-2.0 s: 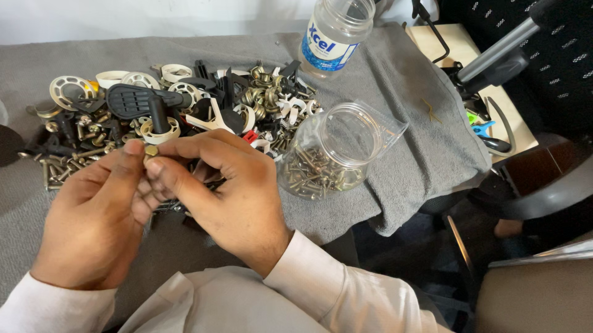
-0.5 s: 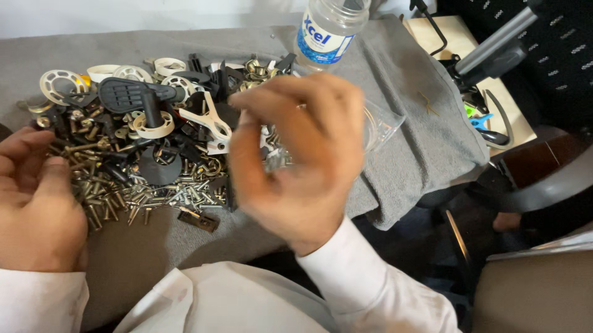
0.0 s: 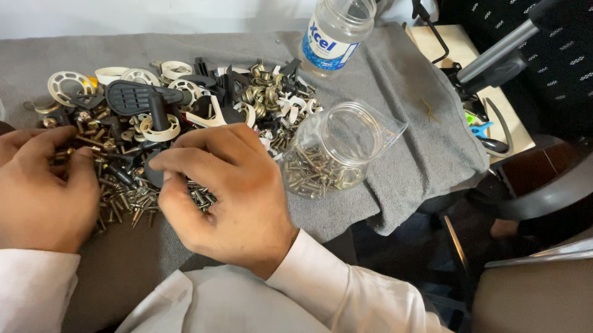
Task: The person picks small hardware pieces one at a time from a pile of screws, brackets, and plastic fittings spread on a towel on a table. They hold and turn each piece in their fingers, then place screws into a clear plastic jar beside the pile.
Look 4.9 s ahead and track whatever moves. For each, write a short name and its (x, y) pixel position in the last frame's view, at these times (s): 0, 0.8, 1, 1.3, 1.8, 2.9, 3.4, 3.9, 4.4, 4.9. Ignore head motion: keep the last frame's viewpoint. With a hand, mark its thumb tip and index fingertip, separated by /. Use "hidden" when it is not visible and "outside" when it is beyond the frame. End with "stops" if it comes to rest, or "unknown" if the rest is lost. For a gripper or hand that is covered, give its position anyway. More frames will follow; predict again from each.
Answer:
long brass screw: hidden (100, 141) (131, 149) (161, 151) (163, 149) hidden hidden hidden hidden hidden
left hand: (84, 153)/(66, 135) (89, 149)/(57, 126) (124, 149)/(91, 120) (146, 151)/(128, 128) (142, 145)/(151, 151) (136, 140)/(156, 159) (98, 160)/(84, 154) (62, 161)/(49, 142) (46, 171)/(30, 143) (170, 221)/(86, 147)
right hand: (173, 178)/(164, 172) (176, 168)/(166, 160) (176, 164)/(167, 151) (176, 170)/(170, 142) (169, 160)/(175, 145) (337, 111)/(345, 94) (306, 135)/(304, 117) (156, 226)/(148, 208) (156, 234)/(141, 221) (158, 204)/(157, 194)

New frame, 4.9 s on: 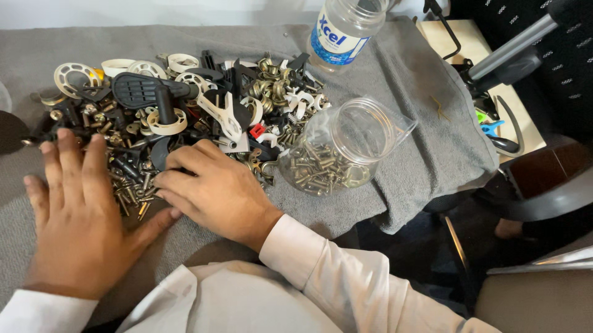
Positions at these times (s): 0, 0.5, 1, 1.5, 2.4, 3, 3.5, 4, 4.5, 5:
shiny round-head screw: hidden hidden hidden hidden (147, 141) (155, 144) (163, 145) hidden hidden hidden
left hand: (174, 214)/(91, 138) (169, 192)/(100, 104) (97, 173)/(74, 157) (102, 160)/(92, 146) (149, 154)/(129, 122) (162, 157)/(135, 118) (155, 154)/(146, 137) (156, 152)/(145, 137) (136, 150)/(127, 143) (101, 156)/(98, 148)
right hand: (163, 197)/(162, 187) (171, 180)/(174, 162) (183, 159)/(178, 149) (180, 164)/(177, 159) (162, 155)/(160, 133) (162, 152)/(162, 137) (158, 161)/(164, 136) (206, 129)/(204, 113) (347, 110)/(343, 104) (330, 120)/(325, 111)

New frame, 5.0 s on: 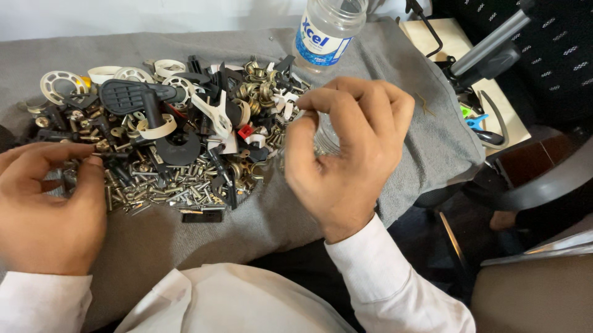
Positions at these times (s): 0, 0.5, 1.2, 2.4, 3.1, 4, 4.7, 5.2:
brass round-head screw: hidden hidden hidden (150, 155) (181, 144) hidden hidden hidden
left hand: (90, 164)/(87, 156) (71, 165)/(62, 155) (69, 147)/(53, 142) (132, 154)/(162, 144) (146, 157)/(170, 164) (155, 158)/(164, 170) (121, 164)/(118, 164) (83, 174)/(56, 164)
right hand: (312, 119)/(306, 109) (208, 159)/(198, 152) (183, 169)/(173, 162) (162, 168)/(166, 150) (181, 154)/(186, 135) (308, 120)/(307, 105) (175, 175)/(169, 169) (176, 172)/(168, 164)

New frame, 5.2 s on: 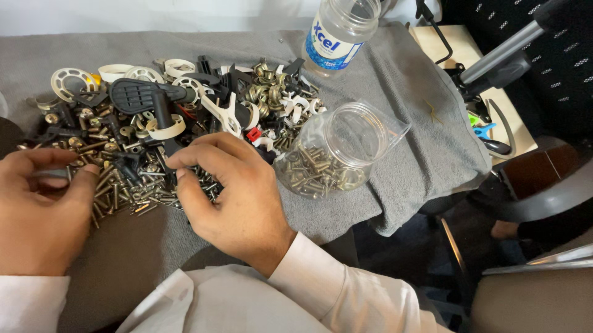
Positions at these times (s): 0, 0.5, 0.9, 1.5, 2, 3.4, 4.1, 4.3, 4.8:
brass round-head screw: hidden (83, 147) (157, 150) (161, 155) (184, 149) hidden hidden hidden hidden
brass wide-head screw: hidden hidden hidden hidden hidden hidden (115, 146) (116, 140) (185, 163)
left hand: (90, 171)/(64, 161) (63, 147)/(63, 143) (136, 151)/(161, 149) (146, 155)/(177, 151) (153, 143)/(182, 161) (125, 165)/(115, 160) (108, 148)/(99, 140) (108, 144)/(96, 139) (170, 174)/(174, 162)
right hand: (185, 173)/(177, 165) (186, 170)/(180, 158) (171, 166)/(173, 144) (168, 167)/(173, 152) (183, 160)/(195, 149) (195, 157)/(190, 148) (183, 173)/(173, 161) (182, 170)/(173, 152) (181, 170)/(177, 145)

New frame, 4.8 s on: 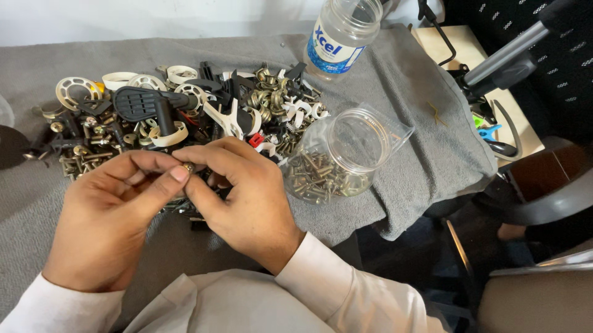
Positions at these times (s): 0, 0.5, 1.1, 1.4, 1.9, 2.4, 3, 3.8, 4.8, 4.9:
brass wide-head screw: (187, 167) (171, 168) (140, 173) (126, 178) (136, 175) (228, 148) (355, 109) hidden hidden hidden
slim metal screw: hidden hidden hidden hidden hidden hidden (110, 184) (113, 190) (128, 186) (130, 185)
left hand: (173, 179)/(177, 167) (155, 175)/(165, 162) (122, 184)/(138, 173) (114, 185)/(131, 174) (123, 175)/(148, 171) (126, 177)/(138, 171) (125, 190)/(107, 174) (126, 191)/(109, 182) (117, 175)/(126, 165) (114, 175)/(127, 162)
right hand: (184, 175)/(179, 150) (177, 176)/(173, 154) (139, 183)/(132, 157) (129, 188)/(112, 163) (139, 187)/(126, 160) (180, 126)/(175, 114) (347, 106)/(340, 111) (331, 93)/(334, 85) (136, 184)/(119, 159) (134, 191)/(113, 165)

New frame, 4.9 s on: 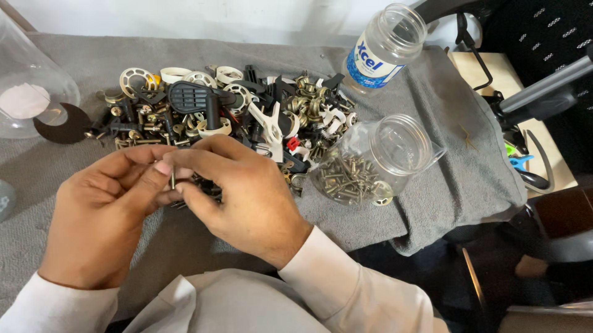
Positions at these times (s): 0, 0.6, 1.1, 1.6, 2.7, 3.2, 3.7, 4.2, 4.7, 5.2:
clear plastic jar of screws: (371, 162) (371, 162) (371, 162) (371, 162) (403, 157) (390, 176) stops
slim metal screw: (172, 178) (176, 163) (180, 161) (187, 161) (218, 154) (201, 156) (200, 159) (202, 146) (248, 119) hidden
left hand: (161, 166)/(173, 155) (166, 168)/(174, 156) (159, 158)/(180, 165) (166, 160)/(184, 167) (201, 156)/(213, 163) (182, 156)/(193, 162) (171, 156)/(179, 148) (184, 149)/(194, 132) (204, 129)/(208, 119) (196, 160)/(154, 121)
right hand: (182, 184)/(168, 158) (190, 167)/(182, 152) (188, 167)/(182, 146) (189, 169)/(189, 153) (341, 135)/(331, 128) (302, 151)/(297, 142) (202, 169)/(192, 149) (215, 149)/(213, 131) (262, 129)/(267, 108) (384, 145)/(387, 143)

